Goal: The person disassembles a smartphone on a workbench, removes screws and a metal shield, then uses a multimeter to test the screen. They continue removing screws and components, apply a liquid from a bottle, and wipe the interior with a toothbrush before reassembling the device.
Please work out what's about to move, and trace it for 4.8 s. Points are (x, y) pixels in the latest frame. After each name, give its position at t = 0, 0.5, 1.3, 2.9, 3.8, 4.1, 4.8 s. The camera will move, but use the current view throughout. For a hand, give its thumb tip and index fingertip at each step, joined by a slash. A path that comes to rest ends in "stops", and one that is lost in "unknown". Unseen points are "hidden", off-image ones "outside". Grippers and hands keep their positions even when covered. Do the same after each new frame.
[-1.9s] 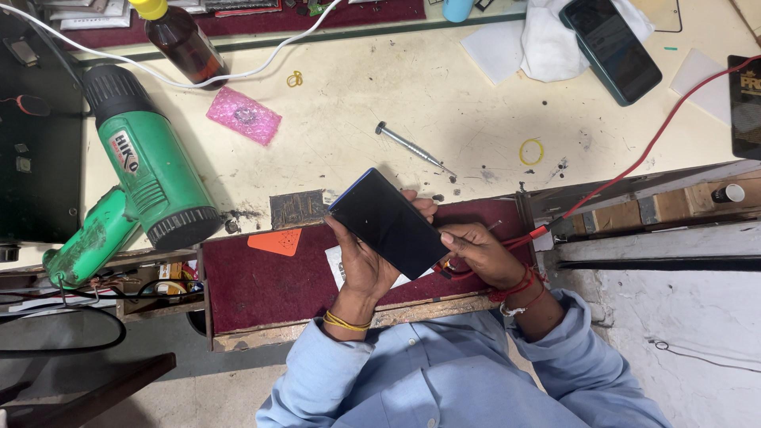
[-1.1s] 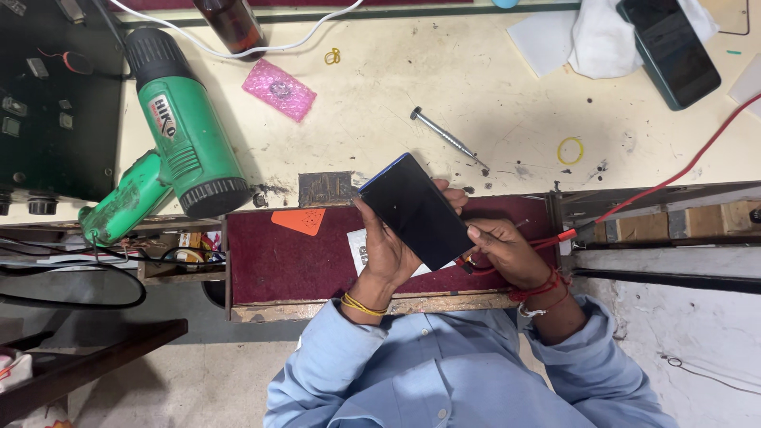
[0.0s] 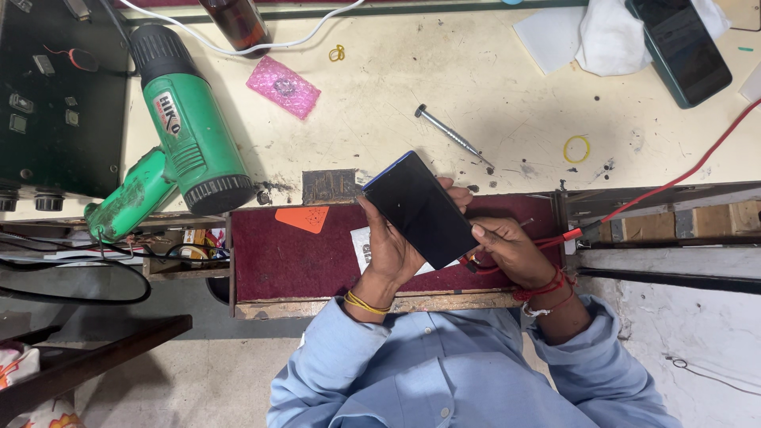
blue-edged smartphone with open back: (420, 209) (419, 210) (410, 209) (399, 244) (442, 242) (419, 250) (418, 249)
red multi-head charging cable: (572, 234) (571, 234) (585, 235) hidden (574, 130) stops
left hand: (354, 198)/(446, 180) (354, 199)/(446, 180) (333, 212)/(412, 166) (330, 233)/(415, 206) (412, 273)/(389, 215) (412, 281)/(394, 203) (407, 278)/(399, 219)
right hand: (475, 228)/(454, 236) (476, 229)/(455, 236) (467, 250)/(472, 236) unknown

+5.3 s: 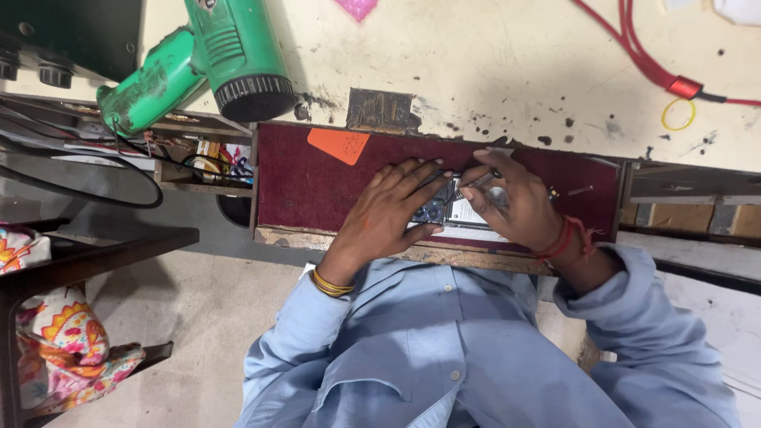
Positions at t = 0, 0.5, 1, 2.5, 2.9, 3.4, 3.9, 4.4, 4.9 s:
silver precision screwdriver: (480, 181) (483, 200) (469, 211) hidden hidden hidden hidden (441, 210) (448, 207)
left hand: (436, 232)/(447, 175) (440, 235)/(451, 175) (438, 236)/(451, 177) (428, 226)/(445, 176) (421, 224)/(441, 172) (428, 224)/(440, 176) (432, 224)/(433, 174) stops
right hand: (467, 191)/(478, 149) (464, 209)/(476, 180) (451, 219)/(461, 196) (440, 235)/(458, 229) (446, 224)/(451, 211) (442, 223)/(444, 212) (447, 227)/(433, 212) (429, 216)/(427, 190) (429, 215)/(429, 183)

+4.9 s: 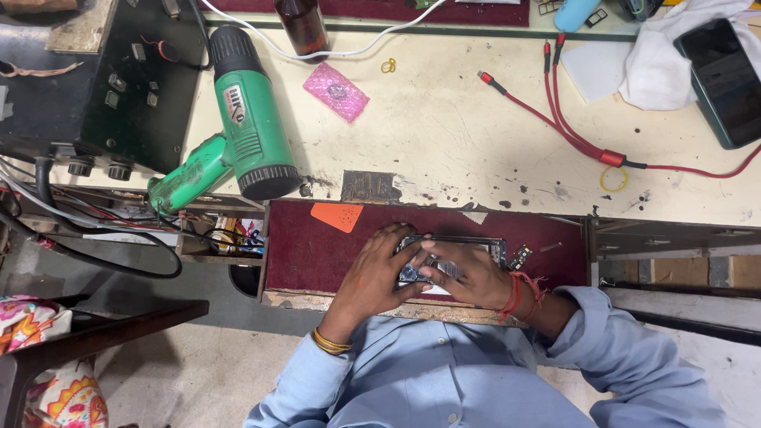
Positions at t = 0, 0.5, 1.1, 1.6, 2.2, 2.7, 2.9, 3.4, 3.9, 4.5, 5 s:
silver precision screwdriver: (438, 266) (438, 280) (437, 281) (435, 267) (442, 267) (436, 277) (447, 283) (438, 276) stops
right hand: (424, 276)/(421, 246) (422, 288)/(422, 263) (426, 285)/(421, 260) (428, 279)/(425, 253) (434, 278)/(432, 255) (435, 284)/(436, 261) (439, 283)/(432, 263) (435, 286)/(436, 256) (430, 285)/(423, 263) (428, 285)/(422, 261) (435, 296)/(433, 259)

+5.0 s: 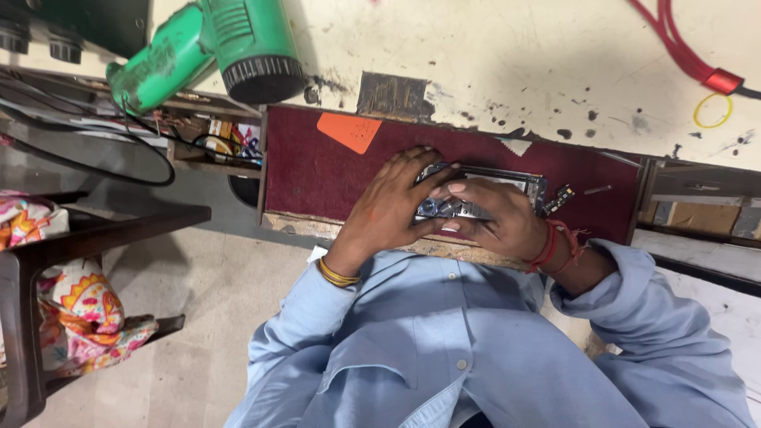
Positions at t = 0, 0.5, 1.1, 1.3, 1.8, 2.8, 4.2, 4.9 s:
silver precision screwdriver: (463, 210) (464, 202) (450, 211) (461, 218) (452, 214) (466, 208) (504, 160) (523, 189)
left hand: (444, 223)/(453, 164) (450, 226)/(458, 165) (449, 226)/(458, 165) (447, 225)/(457, 165) (448, 226)/(457, 165) (447, 224)/(457, 164) (426, 230)/(435, 158) (433, 228)/(444, 158)
right hand: (450, 228)/(455, 189) (458, 214)/(463, 183) (449, 221)/(453, 195) (449, 226)/(452, 198) (453, 222)/(449, 200) (456, 218)/(464, 190) (486, 166)/(495, 149) (496, 195)/(493, 182)

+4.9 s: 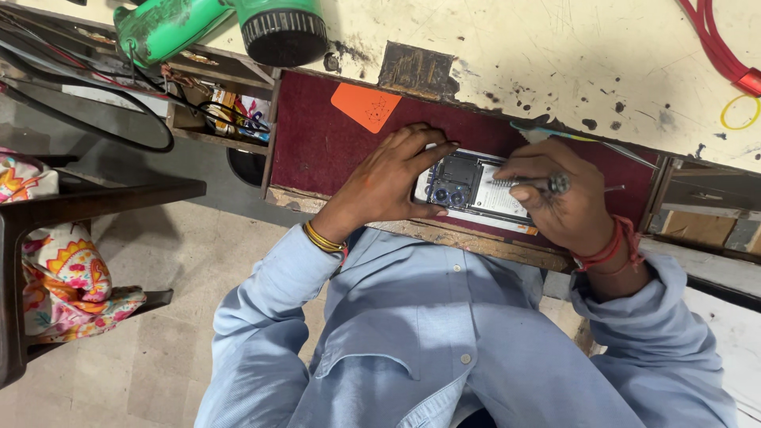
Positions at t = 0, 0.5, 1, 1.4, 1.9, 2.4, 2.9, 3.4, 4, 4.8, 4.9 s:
silver precision screwdriver: (533, 183) (491, 187) (475, 202) (469, 207) (469, 210) (506, 182) (547, 152) (547, 152) (547, 152) (547, 152) hidden
black motherboard shield with camera lenses: (454, 181) (454, 181) (454, 181) (454, 181) (454, 181) (454, 181) (454, 181) (460, 184) (461, 185) (406, 147) (403, 143)
left hand: (437, 217)/(454, 146) (432, 210)/(457, 151) (433, 208)/(457, 151) (430, 212)/(452, 154) (435, 202)/(450, 150) (430, 211)/(456, 146) (439, 219)/(456, 149) (439, 221)/(457, 150) (439, 221)/(458, 150) (402, 191)/(392, 118) (399, 187)/(385, 114)
right hand: (505, 187)/(503, 174) (470, 202)/(481, 185) (465, 213)/(463, 190) (463, 217)/(468, 192) (473, 217)/(470, 203) (534, 164)/(516, 135) (499, 218)/(482, 184) (508, 210)/(481, 186) (488, 182)/(479, 174) (506, 197)/(515, 168) (493, 217)/(502, 169)

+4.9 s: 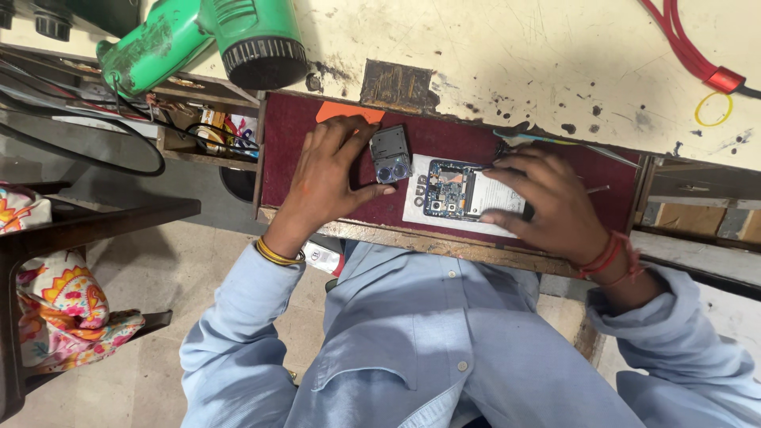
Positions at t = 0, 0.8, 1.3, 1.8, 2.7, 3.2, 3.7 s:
black motherboard shield with camera lenses: (390, 155) (386, 135) stops
left hand: (391, 196)/(372, 126) (422, 220)/(424, 154) (432, 225)/(441, 158) stops
right hand: (485, 221)/(491, 173) (480, 226)/(486, 173) (489, 188)/(467, 178) (491, 186)/(469, 178) (479, 183)/(462, 172) (474, 186)/(479, 171) (479, 173)/(478, 161)

